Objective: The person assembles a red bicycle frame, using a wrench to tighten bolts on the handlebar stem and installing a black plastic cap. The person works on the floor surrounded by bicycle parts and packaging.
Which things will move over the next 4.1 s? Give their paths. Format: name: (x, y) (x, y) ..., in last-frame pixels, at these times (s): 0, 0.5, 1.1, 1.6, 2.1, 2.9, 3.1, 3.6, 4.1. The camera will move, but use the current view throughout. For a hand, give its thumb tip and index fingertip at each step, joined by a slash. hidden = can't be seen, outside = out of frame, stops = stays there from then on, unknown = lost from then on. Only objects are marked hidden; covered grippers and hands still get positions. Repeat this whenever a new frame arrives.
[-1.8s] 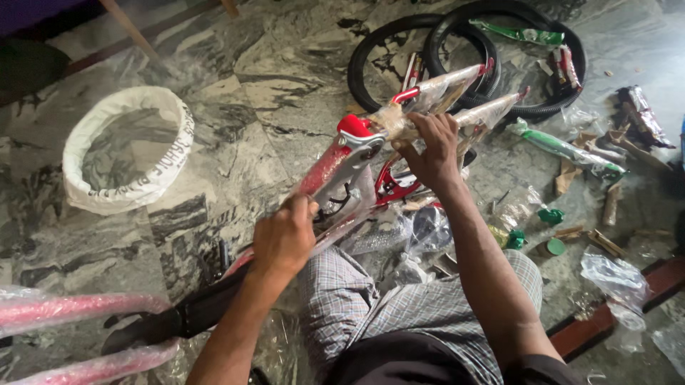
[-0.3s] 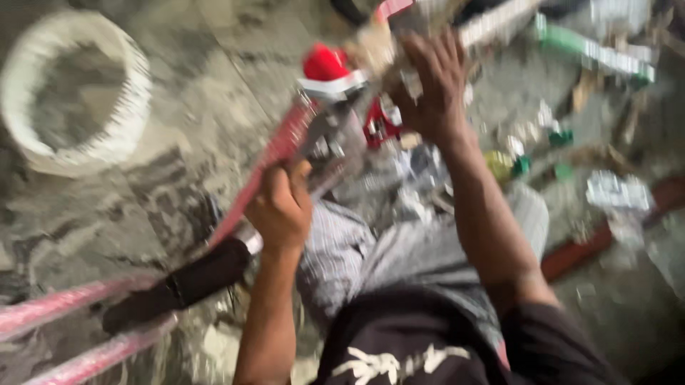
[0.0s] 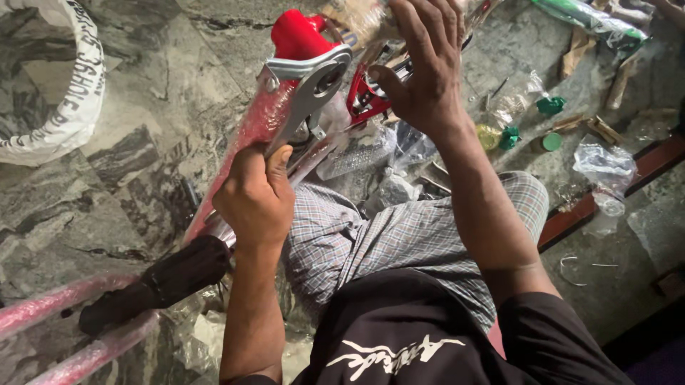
flat silver wrench: (291, 123) (296, 118) (292, 125) (298, 125) (298, 125) (304, 138) (299, 141) (300, 140) (305, 134)
steel claw hammer: hidden hidden hidden hidden hidden (424, 201) (422, 186) (439, 179) (459, 171)
left hand: (287, 147)/(269, 155) (283, 147)/(267, 145) (290, 150)/(274, 153) (295, 148)/(276, 149) (300, 145)/(275, 142) (295, 159)/(280, 158) (283, 166)/(269, 163) (286, 174)/(276, 176) (290, 172)/(274, 168)
right hand: (365, 70)/(398, 0) (364, 80)/(406, 11) (434, 92)/(440, 63) (425, 158)/(426, 163) (414, 185)/(418, 182) (434, 181)/(439, 184) (413, 180)/(418, 175) (409, 221)/(411, 220) (482, 175)/(467, 161)

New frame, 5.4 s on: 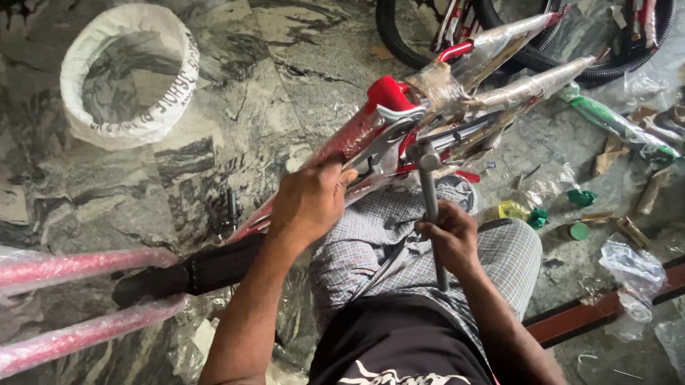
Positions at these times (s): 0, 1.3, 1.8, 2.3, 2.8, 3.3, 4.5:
steel claw hammer: (432, 209) (421, 228) (430, 229) (421, 235) (427, 228) (411, 239) (415, 240)
right hand: (422, 225)/(428, 215) (411, 223)/(420, 189) (420, 214)/(422, 185) (413, 214)/(412, 196) (416, 216)/(422, 182) (401, 229)/(406, 194) (400, 234)/(405, 196)

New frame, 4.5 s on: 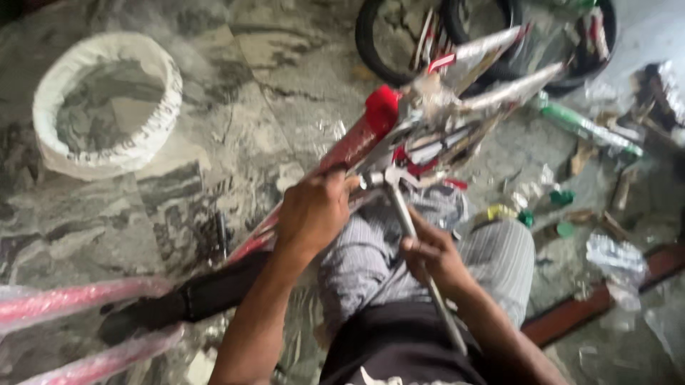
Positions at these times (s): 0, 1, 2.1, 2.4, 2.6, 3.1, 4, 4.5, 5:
flat silver wrench: (367, 160) (368, 163) (365, 156) (367, 159) (369, 164) (411, 225) (412, 214) (417, 204) (413, 206)
steel claw hammer: (417, 246) (420, 252) (418, 250) (424, 252) (432, 258) (474, 240) (411, 231) (411, 234) (417, 230)
left hand: (353, 182)/(342, 184) (350, 184)/(344, 183) (347, 184)/(347, 181) (346, 185)/(342, 182) (353, 182)/(346, 181) (405, 236)/(397, 235) (413, 226)/(411, 226) (420, 221)/(420, 220) (421, 220)/(418, 223)
right hand: (403, 241)/(404, 205) (409, 236)/(411, 199) (404, 245)/(406, 204) (406, 243)/(408, 199) (418, 246)/(422, 206) (459, 239)/(484, 199) (392, 238)/(382, 218) (397, 233)/(391, 211) (404, 237)/(400, 214)

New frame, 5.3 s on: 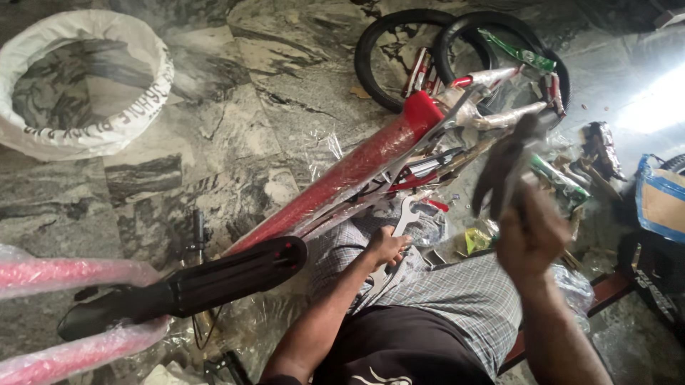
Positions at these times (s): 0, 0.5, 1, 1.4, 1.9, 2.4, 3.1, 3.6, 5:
flat silver wrench: (396, 237) (402, 240) (449, 232) (471, 233) (481, 245) (472, 237) (446, 220) (461, 242) (478, 266)
steel claw hammer: (519, 192) (564, 142) (490, 250) (467, 247) (457, 266) (444, 258) (437, 231) (459, 243) (481, 267)
red-handled pliers: hidden hidden hidden hidden hidden (471, 276) (471, 276) hidden (451, 257)
small clear bag of parts: hidden hidden hidden hidden hidden hidden (424, 268) (424, 268) (387, 272)
left hand: (409, 237)/(403, 240) (415, 239)/(409, 243) (436, 224)/(442, 226) (462, 238)/(467, 240) (441, 221)/(438, 224) (431, 221)/(430, 216) (402, 359)/(400, 362) (380, 287)/(376, 289) (378, 278)/(380, 277)
right hand: (514, 203)/(502, 198) (542, 156)/(557, 128) (469, 230)/(470, 227) (456, 238)/(457, 237) (457, 239)/(461, 243) (442, 231)/(443, 236) (403, 234)/(407, 231) (431, 245)/(435, 245) (428, 280)/(427, 273)

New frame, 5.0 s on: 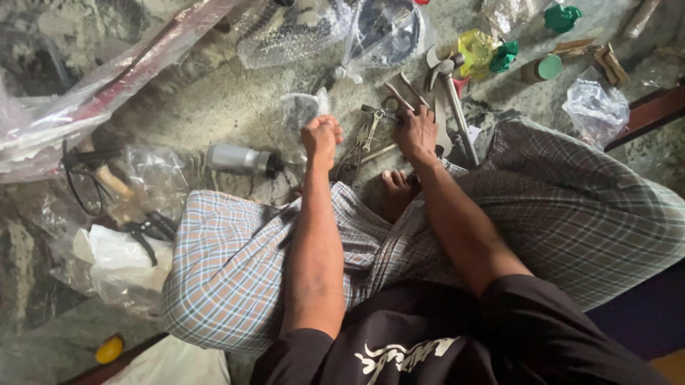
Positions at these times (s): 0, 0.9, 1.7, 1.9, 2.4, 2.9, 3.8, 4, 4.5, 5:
black metal spindle: (321, 126) (361, 123) (369, 127) (378, 136) (374, 133) (334, 155) (371, 128) (384, 126) (388, 121) (394, 132)
red-handled pliers: (409, 98) (430, 128) stops
small clear bag of parts: (303, 120) (327, 136) stops
left hand: (332, 119)/(335, 116) (366, 126)/(366, 121) (383, 127)/(380, 132) (392, 143)/(387, 147) (387, 137)/(382, 141) (338, 162)/(335, 165) (385, 124)/(384, 130) (396, 130)/(392, 136) (401, 126)/(399, 132) (405, 139)/(404, 138)
right hand: (400, 123)/(402, 113) (445, 144)/(450, 138) (441, 131)/(445, 143) (426, 180)/(437, 175) (408, 143)/(409, 142) (367, 139)/(364, 140) (395, 143)/(391, 132) (425, 140)/(435, 135) (397, 135)/(409, 125) (403, 161)/(404, 155)

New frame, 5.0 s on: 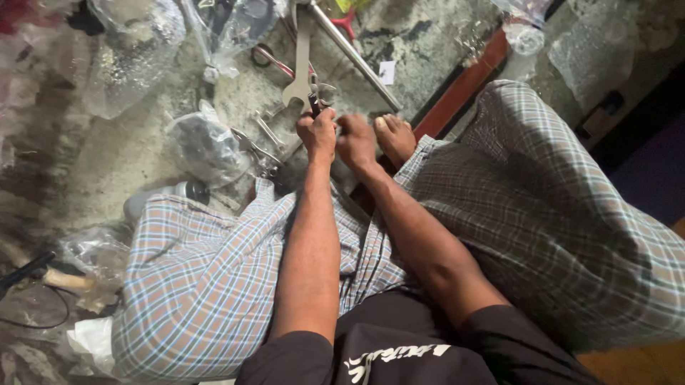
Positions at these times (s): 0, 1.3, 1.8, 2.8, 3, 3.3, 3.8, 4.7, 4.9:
flat silver wrench: (302, 59) (358, 25) (361, 24) (361, 24) (361, 24) (361, 24) (361, 24) hidden hidden
steel claw hammer: (348, 51) (366, 7) outside stops
black metal spindle: (316, 110) (293, 108) (295, 108) (313, 110) (320, 106) (300, 100) (274, 91) (298, 54) (298, 51)
chainring in plastic bag: (238, 21) (238, 21) (238, 21) (363, 22) (371, 31) (395, 22) stops
red-handled pliers: (289, 71) (289, 71) (303, 58) (323, 78) stops
left hand: (329, 112)/(328, 110) (306, 98)/(308, 108) (299, 95)/(305, 102) (321, 97)/(328, 104) (329, 100)/(335, 108) (283, 93)/(291, 80) (248, 86)/(261, 65) (298, 69)/(304, 59) (301, 68)/(305, 59)
right hand: (343, 132)/(341, 125) (382, 51)/(390, 43) (310, 38)/(314, 44) (389, 14)/(387, 20) (393, 38)/(406, 33) (336, 14)/outside outside outside (313, 1)/outside

